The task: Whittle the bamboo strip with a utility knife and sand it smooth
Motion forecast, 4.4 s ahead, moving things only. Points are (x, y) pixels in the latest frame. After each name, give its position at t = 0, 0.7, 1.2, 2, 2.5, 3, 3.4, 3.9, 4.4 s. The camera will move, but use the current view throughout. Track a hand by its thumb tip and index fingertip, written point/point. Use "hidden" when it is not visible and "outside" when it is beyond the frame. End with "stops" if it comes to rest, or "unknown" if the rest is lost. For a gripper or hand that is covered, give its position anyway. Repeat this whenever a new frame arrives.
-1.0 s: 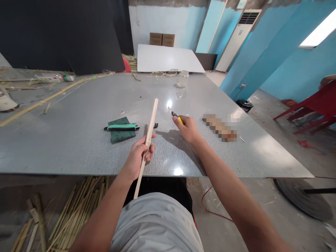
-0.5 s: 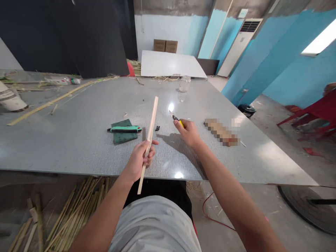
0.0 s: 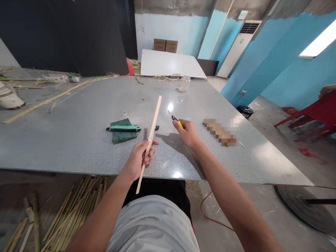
yellow and black utility knife: (178, 122) (164, 135) (165, 134) (167, 132) (167, 132) stops
right hand: (173, 120)/(182, 130) (156, 137)/(168, 141) (158, 135)/(169, 140) (159, 132)/(171, 138) (160, 132)/(172, 137) (161, 131)/(172, 137) stops

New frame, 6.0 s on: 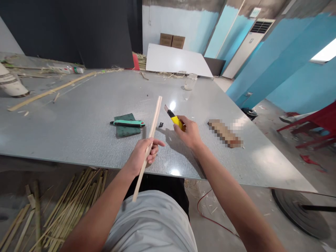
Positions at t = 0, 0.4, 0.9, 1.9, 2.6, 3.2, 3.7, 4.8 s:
yellow and black utility knife: (175, 119) (165, 131) (168, 129) (180, 120) (174, 126) (171, 128) (182, 119) (174, 126)
left hand: (156, 137)/(163, 146) (154, 133)/(156, 144) (156, 135)/(155, 146) (155, 135)/(154, 145) (157, 136)/(157, 145) (157, 137)/(157, 146) (162, 140)/(160, 150) (160, 139)/(159, 149)
right hand: (175, 125)/(175, 119) (162, 134)/(163, 132) (166, 132)/(168, 132) (178, 121)/(178, 124) (171, 128)/(173, 131) (167, 131)/(169, 132) (180, 120)/(180, 123) (172, 127)/(176, 133)

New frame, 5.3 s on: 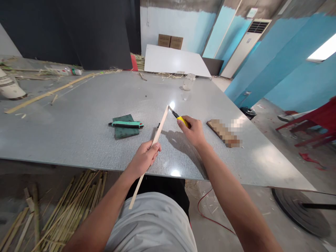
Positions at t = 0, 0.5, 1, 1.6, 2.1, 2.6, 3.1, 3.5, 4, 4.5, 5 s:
yellow and black utility knife: (180, 119) (173, 126) (175, 124) (183, 117) (179, 121) (173, 128) (178, 121) (177, 124) (169, 132) (170, 129) (181, 120)
left hand: (160, 142)/(159, 151) (159, 141)/(159, 150) (160, 142)/(160, 151) (162, 142)/(162, 152) (161, 141)/(165, 148) (161, 141)/(164, 147) (161, 142)/(165, 151) (159, 139)/(163, 146) (157, 139)/(157, 148) (157, 139)/(154, 149) (161, 142)/(157, 152)
right hand: (178, 120)/(180, 125) (170, 128)/(173, 132) (172, 126)/(175, 131) (181, 118)/(182, 123) (176, 122)/(178, 126) (168, 130)/(173, 134) (175, 121)/(180, 128) (173, 124)/(178, 130) (166, 134)/(172, 139) (167, 131)/(172, 135) (176, 120)/(181, 126)

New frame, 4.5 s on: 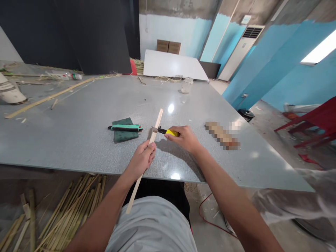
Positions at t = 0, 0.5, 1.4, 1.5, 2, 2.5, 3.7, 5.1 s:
yellow and black utility knife: (169, 132) (179, 123) (175, 126) (176, 125) (176, 125) (166, 133) (192, 118) (164, 140)
right hand: (166, 134)/(171, 138) (175, 123)/(179, 129) (172, 126)/(177, 132) (173, 125)/(178, 133) (173, 125)/(178, 132) (163, 135)/(167, 136) (190, 117)/(191, 125) (160, 142)/(168, 145)

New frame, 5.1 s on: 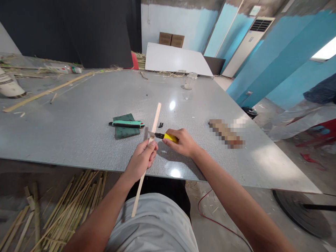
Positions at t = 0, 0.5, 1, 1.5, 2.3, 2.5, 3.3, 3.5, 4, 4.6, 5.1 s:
yellow and black utility knife: (166, 137) (168, 133) (180, 120) (172, 130) (177, 126) (183, 119) (180, 122) (177, 125) (166, 135) (177, 121) (179, 124)
left hand: (156, 140)/(156, 150) (155, 139)/(154, 150) (161, 144)/(157, 155) (158, 141)/(156, 152) (160, 143)/(156, 154) (162, 143)/(158, 155) (158, 144)/(153, 157) (156, 142)/(154, 155) (157, 142)/(156, 152) (160, 147)/(152, 161) (159, 147)/(153, 161)
right hand: (162, 139)/(171, 142) (163, 136)/(172, 139) (177, 121)/(185, 128) (167, 132)/(175, 136) (173, 126)/(181, 131) (179, 119)/(185, 126) (175, 122)/(182, 129) (173, 125)/(179, 132) (161, 138)/(170, 141) (174, 121)/(179, 130) (174, 123)/(183, 131)

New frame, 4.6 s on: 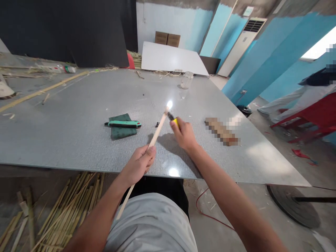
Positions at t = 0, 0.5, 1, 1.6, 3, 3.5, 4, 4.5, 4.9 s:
short flat bamboo strip: (143, 163) (146, 161) (143, 161) (142, 166) (147, 145) (145, 155) (146, 157) stops
yellow and black utility knife: (174, 120) (176, 123) (174, 126) (164, 136) (172, 126) (166, 133) (176, 122) (175, 123) (171, 127)
left hand: (157, 146)/(150, 160) (156, 147)/(150, 161) (153, 143)/(155, 156) (155, 143)/(149, 159) (159, 132)/(158, 140) (156, 133)/(156, 142) (160, 140)/(155, 152) (154, 141)/(157, 145) (157, 141)/(159, 143)
right hand: (170, 121)/(176, 129) (171, 122)/(180, 130) (168, 127)/(177, 134) (159, 139)/(168, 140) (167, 127)/(177, 134) (161, 134)/(172, 139) (173, 120)/(180, 128) (170, 123)/(178, 131) (166, 128)/(169, 130)

